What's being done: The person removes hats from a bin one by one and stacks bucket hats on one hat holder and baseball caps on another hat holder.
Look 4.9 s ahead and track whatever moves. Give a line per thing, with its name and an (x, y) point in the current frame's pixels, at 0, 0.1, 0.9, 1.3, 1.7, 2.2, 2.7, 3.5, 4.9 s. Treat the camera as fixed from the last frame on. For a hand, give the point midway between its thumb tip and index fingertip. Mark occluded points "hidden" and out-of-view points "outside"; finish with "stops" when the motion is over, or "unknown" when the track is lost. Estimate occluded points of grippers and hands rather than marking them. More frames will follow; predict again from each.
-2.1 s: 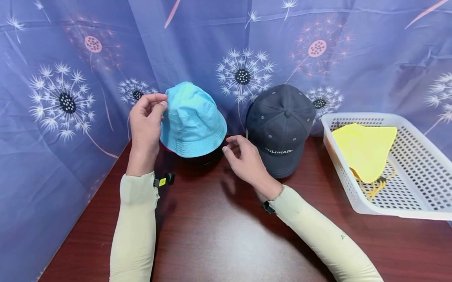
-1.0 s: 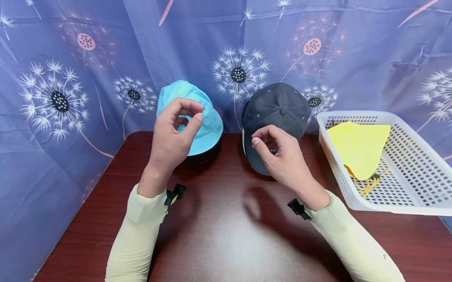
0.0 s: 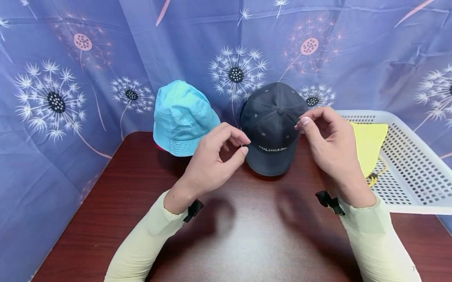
left hand: (249, 147) (253, 150) (274, 170) (280, 174) (288, 181) (304, 192) (328, 197) (353, 200) (360, 199)
right hand: (304, 120) (311, 116) (356, 104) (365, 106) (364, 121) (359, 122) (352, 118) (343, 114) (334, 128)

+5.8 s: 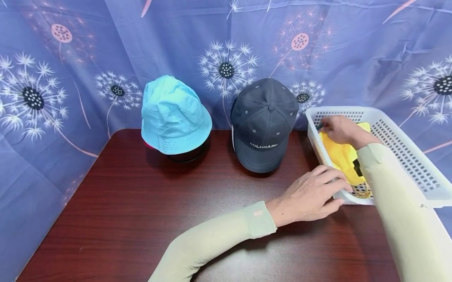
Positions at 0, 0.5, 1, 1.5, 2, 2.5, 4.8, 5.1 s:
yellow bucket hat with green sprout: (343, 151) (345, 154) (345, 152) (343, 143) (345, 133) (354, 129) hidden (364, 113)
left hand: (348, 195) (348, 195) (348, 195) (350, 195) (349, 193) (349, 194) (306, 172) (291, 156)
right hand: (325, 130) (332, 131) (335, 130) (345, 118) (362, 109) (377, 106) unknown

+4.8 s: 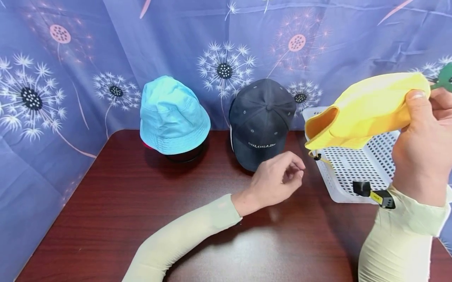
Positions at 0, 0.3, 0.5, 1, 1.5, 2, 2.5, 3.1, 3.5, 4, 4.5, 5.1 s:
yellow bucket hat with green sprout: hidden (359, 112) (340, 120) (317, 122) (287, 114) (282, 116) (287, 117) (275, 119) (270, 105) (283, 88) (277, 81) (260, 84)
left hand: (303, 171) (289, 155) (285, 155) (277, 161) (263, 154) (258, 157) (270, 174) (262, 181) (262, 166) (232, 141) (191, 111) (178, 96)

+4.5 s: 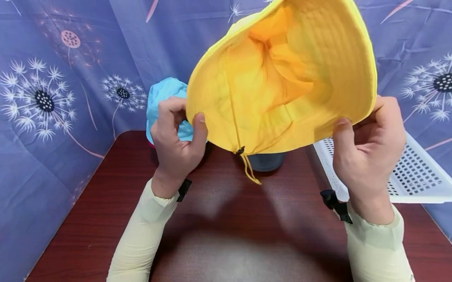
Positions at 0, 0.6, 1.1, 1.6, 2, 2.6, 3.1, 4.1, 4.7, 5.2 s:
yellow bucket hat with green sprout: (281, 80) (264, 83) (262, 86) (256, 100) (256, 99) (252, 99) (226, 87) (186, 76) (176, 73) (172, 76)
left hand: (197, 111) (185, 96) (177, 96) (175, 97) (179, 98) (182, 96) (168, 86) (141, 80) (136, 82) (136, 87)
right hand: (349, 116) (357, 108) (339, 108) unknown

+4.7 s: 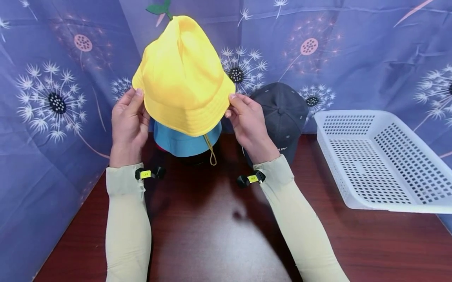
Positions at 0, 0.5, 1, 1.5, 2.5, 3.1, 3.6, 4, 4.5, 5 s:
yellow bucket hat with green sprout: (184, 77) (180, 80) (181, 89) (182, 100) (183, 112) (185, 118) stops
left hand: (145, 85) (144, 90) (148, 98) (151, 109) (153, 116) (158, 123) stops
right hand: (231, 94) (224, 92) (221, 100) (219, 110) (219, 120) (221, 125) (221, 126) (220, 127) stops

